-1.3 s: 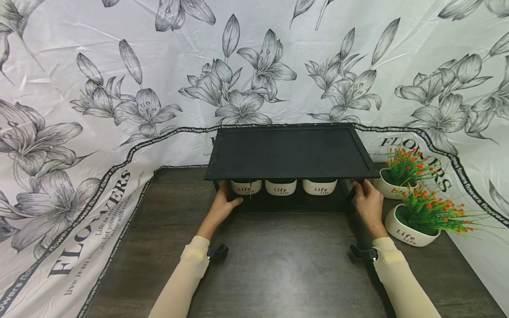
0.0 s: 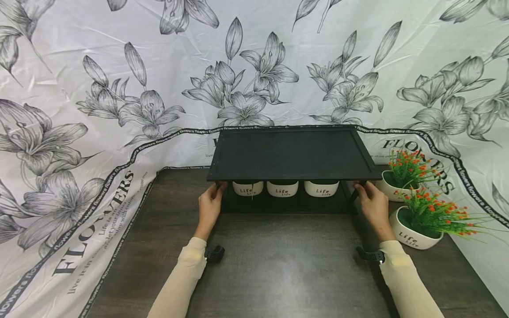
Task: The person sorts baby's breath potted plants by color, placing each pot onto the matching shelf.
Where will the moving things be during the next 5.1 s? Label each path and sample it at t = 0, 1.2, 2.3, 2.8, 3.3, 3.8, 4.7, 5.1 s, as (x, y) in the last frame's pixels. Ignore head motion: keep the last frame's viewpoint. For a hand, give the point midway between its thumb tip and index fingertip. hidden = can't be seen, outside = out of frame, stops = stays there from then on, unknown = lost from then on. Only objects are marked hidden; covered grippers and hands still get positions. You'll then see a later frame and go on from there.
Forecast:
white pot with orange flowers: (420, 223) (420, 223) (419, 221) (417, 221) (416, 220) (417, 218) (422, 197) (427, 180)
right hand: (356, 185) (404, 223) (422, 221) (415, 220) (416, 220) (415, 217) (419, 199) (419, 182)

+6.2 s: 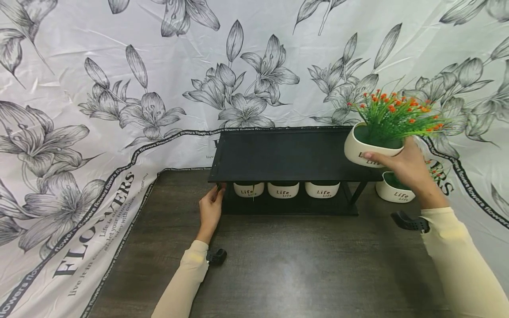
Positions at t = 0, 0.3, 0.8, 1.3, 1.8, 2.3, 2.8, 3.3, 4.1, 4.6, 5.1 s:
white pot with orange flowers: (378, 137) (353, 133) (316, 128) (285, 130) (259, 134) (249, 139) stops
right hand: (379, 141) (352, 138) (319, 130) (290, 130) (264, 133) (254, 138) (255, 140) (286, 137) (386, 165) (411, 187) (420, 193)

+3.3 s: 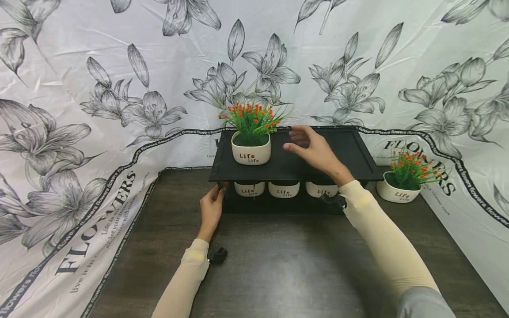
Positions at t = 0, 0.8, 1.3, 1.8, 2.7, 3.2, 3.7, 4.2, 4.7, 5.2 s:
white pot with orange flowers: (402, 180) (402, 180) (402, 180) (402, 180) (396, 183) (394, 185) (397, 186) (402, 184) (405, 177) (407, 165)
right hand: (287, 137) (387, 164) (413, 187) (421, 193) (394, 183) (398, 185) (400, 184) (407, 185) (412, 177) (412, 166)

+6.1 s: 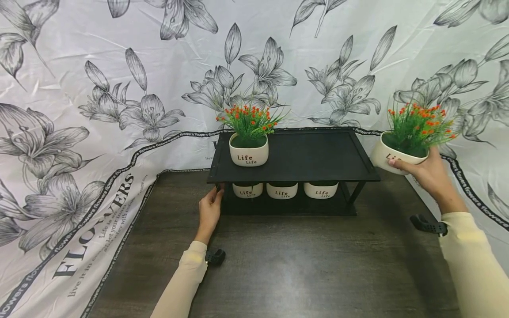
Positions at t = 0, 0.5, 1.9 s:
white pot with orange flowers: (402, 147) (398, 138) (328, 135)
right hand: (396, 147) (394, 141) (329, 138)

